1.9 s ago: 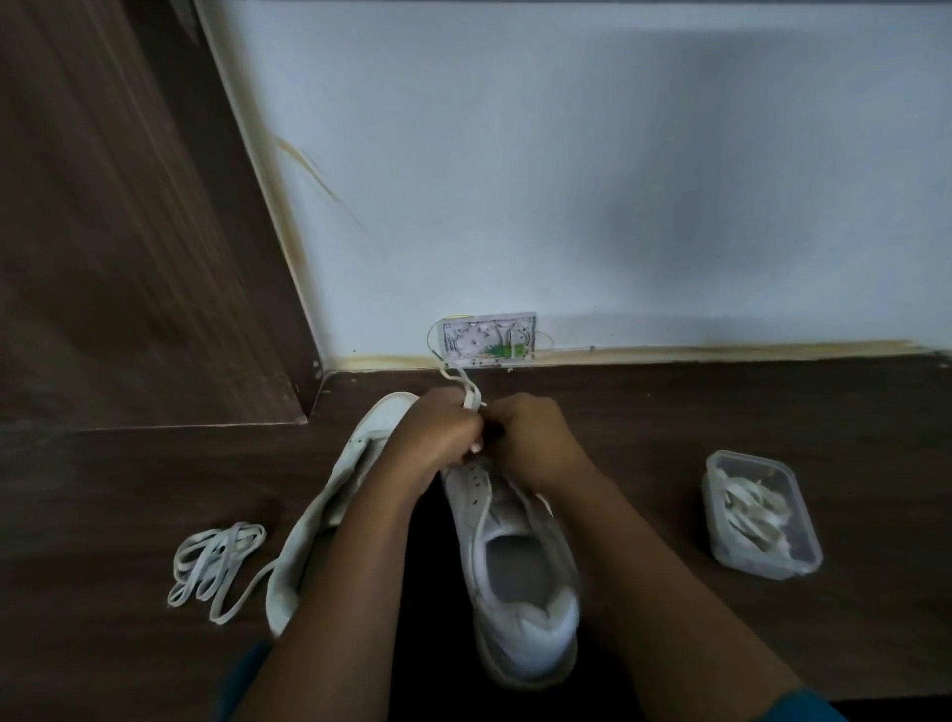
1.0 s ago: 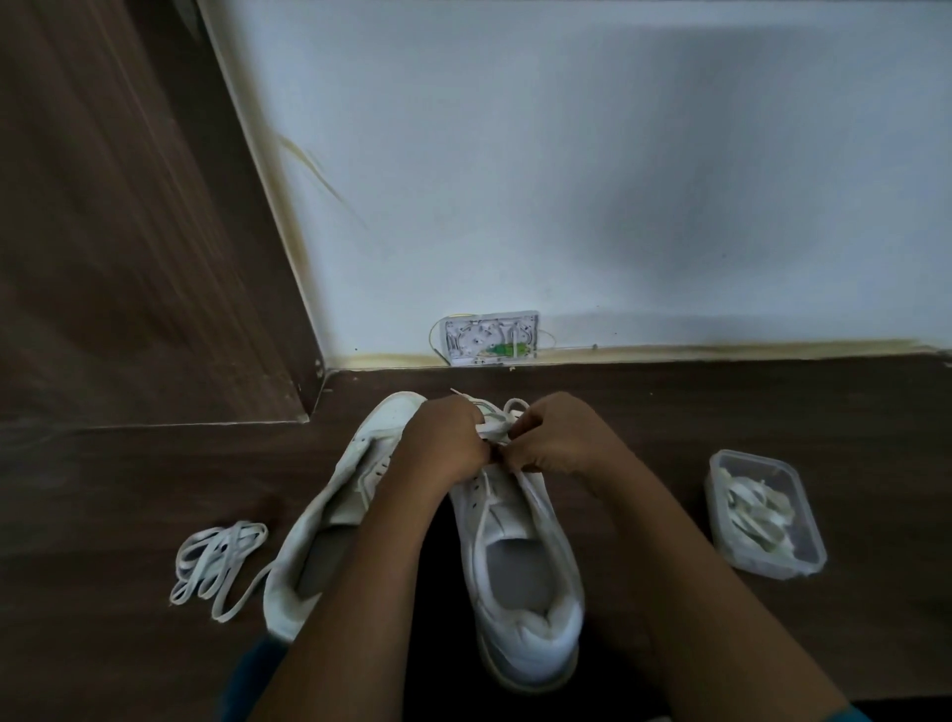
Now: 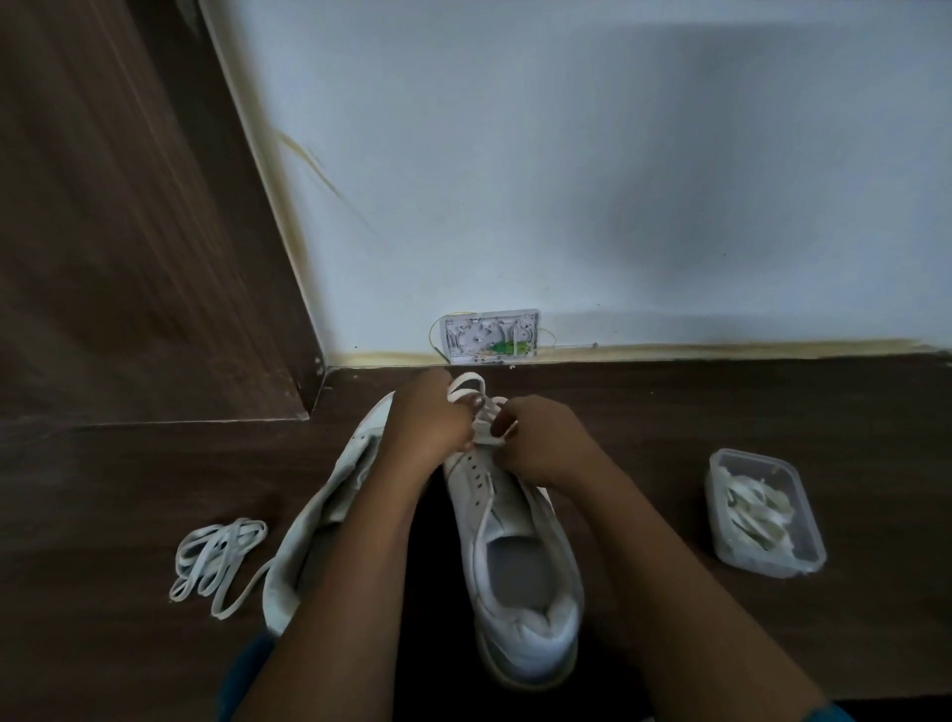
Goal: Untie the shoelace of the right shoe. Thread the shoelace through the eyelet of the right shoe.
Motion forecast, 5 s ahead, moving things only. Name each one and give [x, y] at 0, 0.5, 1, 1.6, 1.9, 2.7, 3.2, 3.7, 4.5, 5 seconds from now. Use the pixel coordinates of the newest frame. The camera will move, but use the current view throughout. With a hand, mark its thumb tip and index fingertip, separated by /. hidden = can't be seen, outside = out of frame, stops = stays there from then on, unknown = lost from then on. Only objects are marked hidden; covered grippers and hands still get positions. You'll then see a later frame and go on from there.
white shoelace: [473, 399] [434, 379] [391, 438] [253, 447] [85, 467] [190, 560] [231, 514] [84, 578] outside outside
white shoelace: [219, 558] [219, 558] [219, 558] [219, 558] [219, 558] [189, 594] [179, 567] hidden hidden hidden
left hand: [473, 394]/[467, 405] [409, 292]/[422, 347] [408, 344]/[426, 395] [272, 362]/[292, 413] [54, 380]/[83, 405] [225, 488]/[225, 512] [208, 500]/[239, 493] [185, 476]/[222, 483] outside outside
right hand: [501, 445]/[490, 425] [449, 405]/[446, 434] [424, 359]/[423, 360] [292, 377]/[275, 369] [160, 480]/[160, 487] [200, 522]/[232, 475] [218, 503]/[270, 474] [190, 453]/[174, 490] outside outside

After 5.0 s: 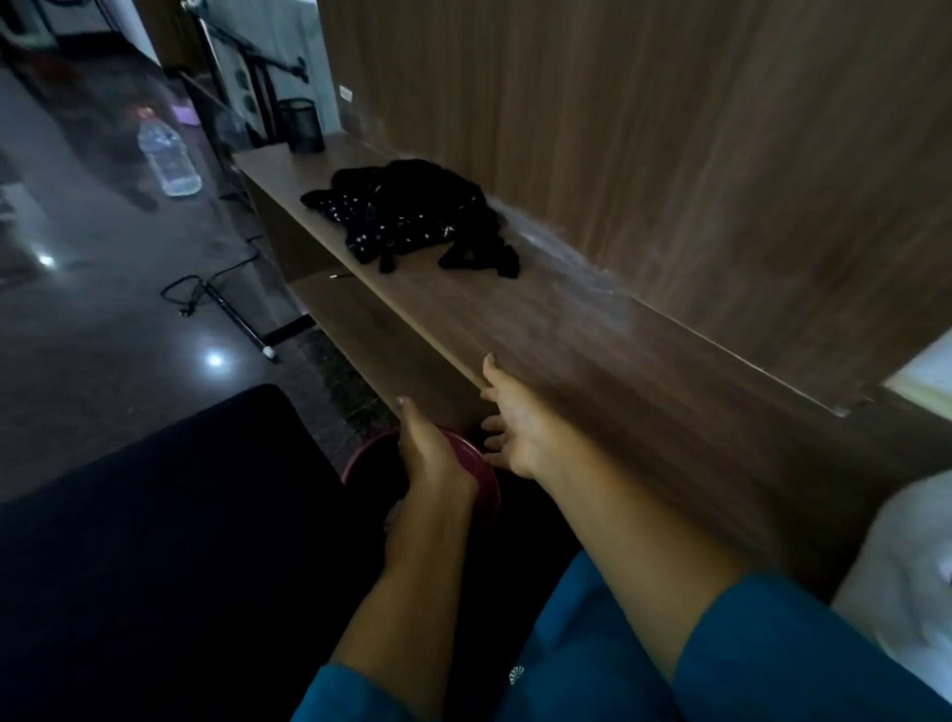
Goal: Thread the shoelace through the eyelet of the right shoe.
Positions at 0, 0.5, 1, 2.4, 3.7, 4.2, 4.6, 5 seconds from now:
white shoelace: [509, 465] [477, 560] hidden hidden hidden hidden hidden hidden
left hand: [403, 386]/[440, 403] [635, 498]/[610, 449] outside outside outside outside outside outside
right hand: [478, 350]/[484, 393] [696, 353]/[657, 375] outside outside outside outside outside outside

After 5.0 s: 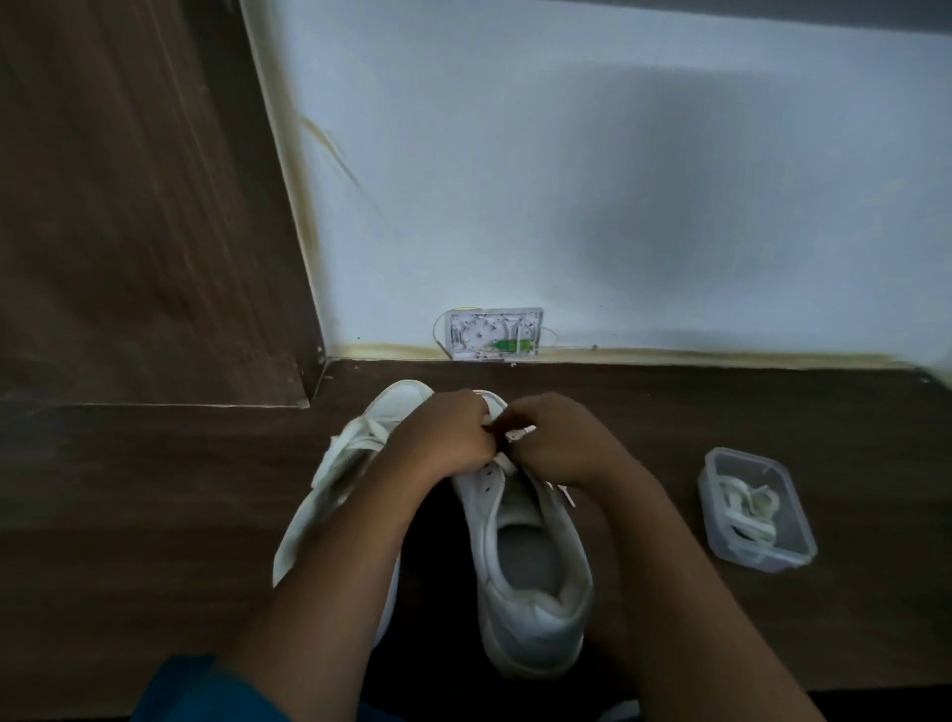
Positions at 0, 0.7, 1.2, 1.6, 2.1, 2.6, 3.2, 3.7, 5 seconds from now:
flat off-white shoelace: [357, 439] [319, 462] [342, 447] [343, 449] [345, 447] [345, 447] [350, 438] [375, 422] [526, 364]
left hand: [492, 428]/[478, 438] [484, 416]/[484, 426] [499, 422]/[499, 434] [490, 425]/[491, 425] [493, 427]/[492, 437] [502, 424]/[505, 426] [507, 431]/[501, 430] [519, 400]/[512, 410] [505, 366]/[523, 378]
right hand: [511, 447]/[487, 432] [508, 451]/[511, 442] [538, 432]/[515, 433] [541, 435]/[512, 433] [510, 437]/[513, 444] [537, 439]/[517, 436] [529, 437]/[519, 434] [546, 381]/[535, 372] [513, 409]/[508, 404]

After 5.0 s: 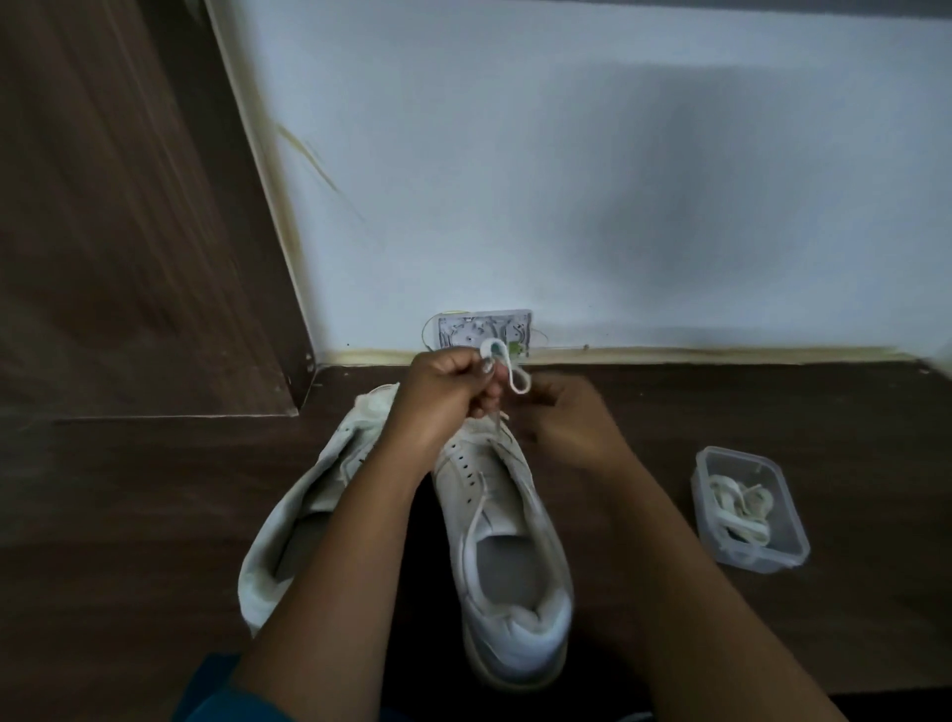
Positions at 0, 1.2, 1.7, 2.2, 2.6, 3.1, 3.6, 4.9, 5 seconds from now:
flat off-white shoelace: [503, 368] [460, 379] [568, 426] [471, 400] [514, 428] [520, 443] [519, 470] [455, 410] [456, 412]
white sneaker: [504, 546] [504, 546] [504, 546] [504, 546] [504, 546] [504, 546] [504, 546] [485, 552] [487, 551]
left hand: [487, 370]/[505, 382] [391, 288]/[383, 270] [477, 336]/[498, 323] [416, 313]/[431, 296] [429, 339]/[427, 303] [476, 382]/[472, 416] [468, 417]/[464, 398] [450, 438]/[458, 438] [444, 440]/[457, 439]
right hand: [496, 413]/[491, 409] [493, 375]/[495, 391] [435, 390]/[437, 383] [538, 405]/[562, 368] [515, 371]/[501, 378] [508, 392]/[521, 403] [448, 413]/[456, 429] [476, 445]/[474, 445] [481, 446]/[476, 442]

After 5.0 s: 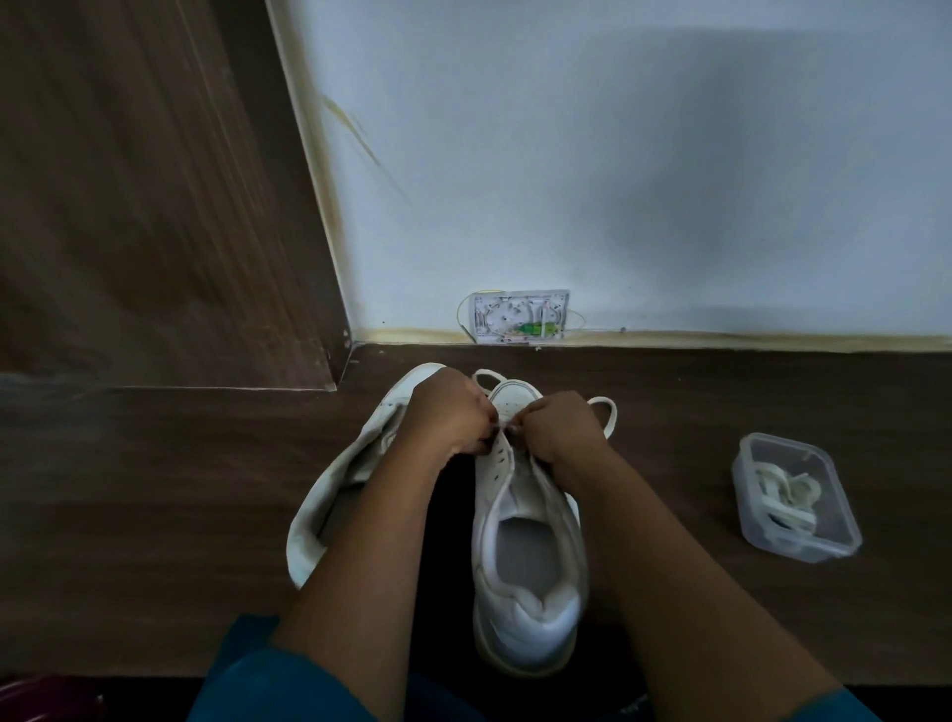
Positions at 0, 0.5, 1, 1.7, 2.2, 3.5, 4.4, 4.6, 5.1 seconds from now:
flat off-white shoelace: [495, 390] [495, 385] [516, 388] [493, 375] [488, 376] [525, 414] [522, 407] stops
left hand: [484, 417]/[498, 416] [481, 422]/[495, 418] [497, 390]/[519, 387] [471, 290]/[490, 312] [458, 280]/[472, 307] [485, 404]/[484, 390] [494, 402]/[488, 412] [479, 405]/[482, 414] [510, 395]/[507, 398]
right hand: [520, 424]/[513, 421] [524, 428]/[518, 427] [515, 322]/[507, 316] [499, 397]/[501, 403] [501, 382]/[492, 368] [540, 429]/[535, 421] [532, 422]/[548, 422] [547, 421]/[545, 426] [529, 441]/[539, 445]

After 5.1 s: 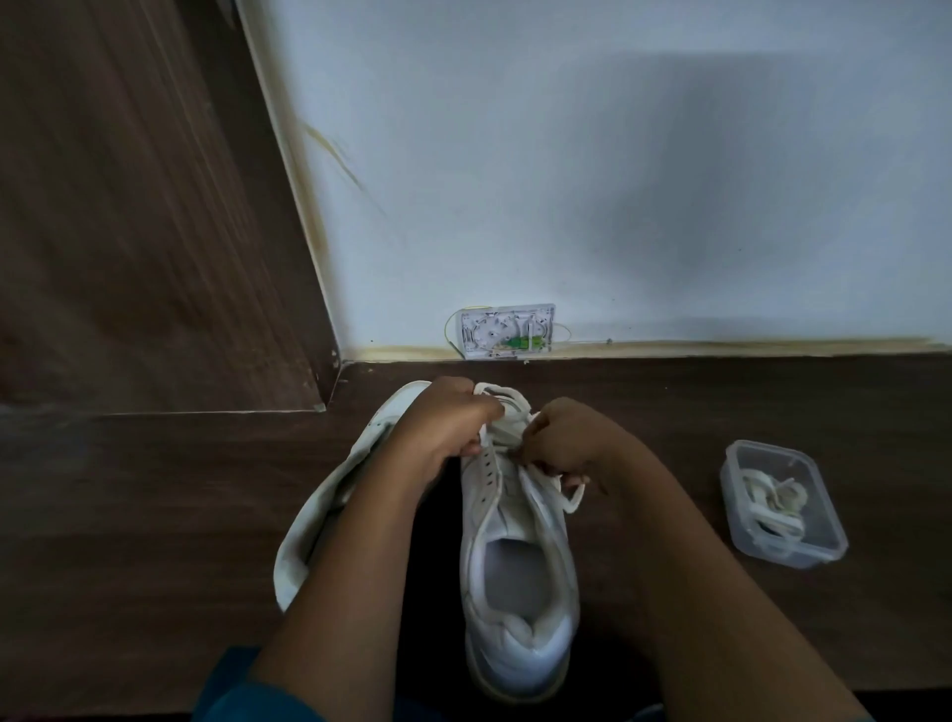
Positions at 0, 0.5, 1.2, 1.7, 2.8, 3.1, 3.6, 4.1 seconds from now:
flat off-white shoelace: [512, 421] [520, 425] [534, 397] [577, 356] hidden hidden hidden hidden
left hand: [497, 411]/[493, 414] [494, 398]/[483, 405] [513, 341]/[518, 341] [542, 193]/[567, 185] unknown
right hand: [517, 456]/[527, 460] [533, 428]/[533, 442] [529, 347]/[535, 373] [590, 123]/[593, 152] unknown

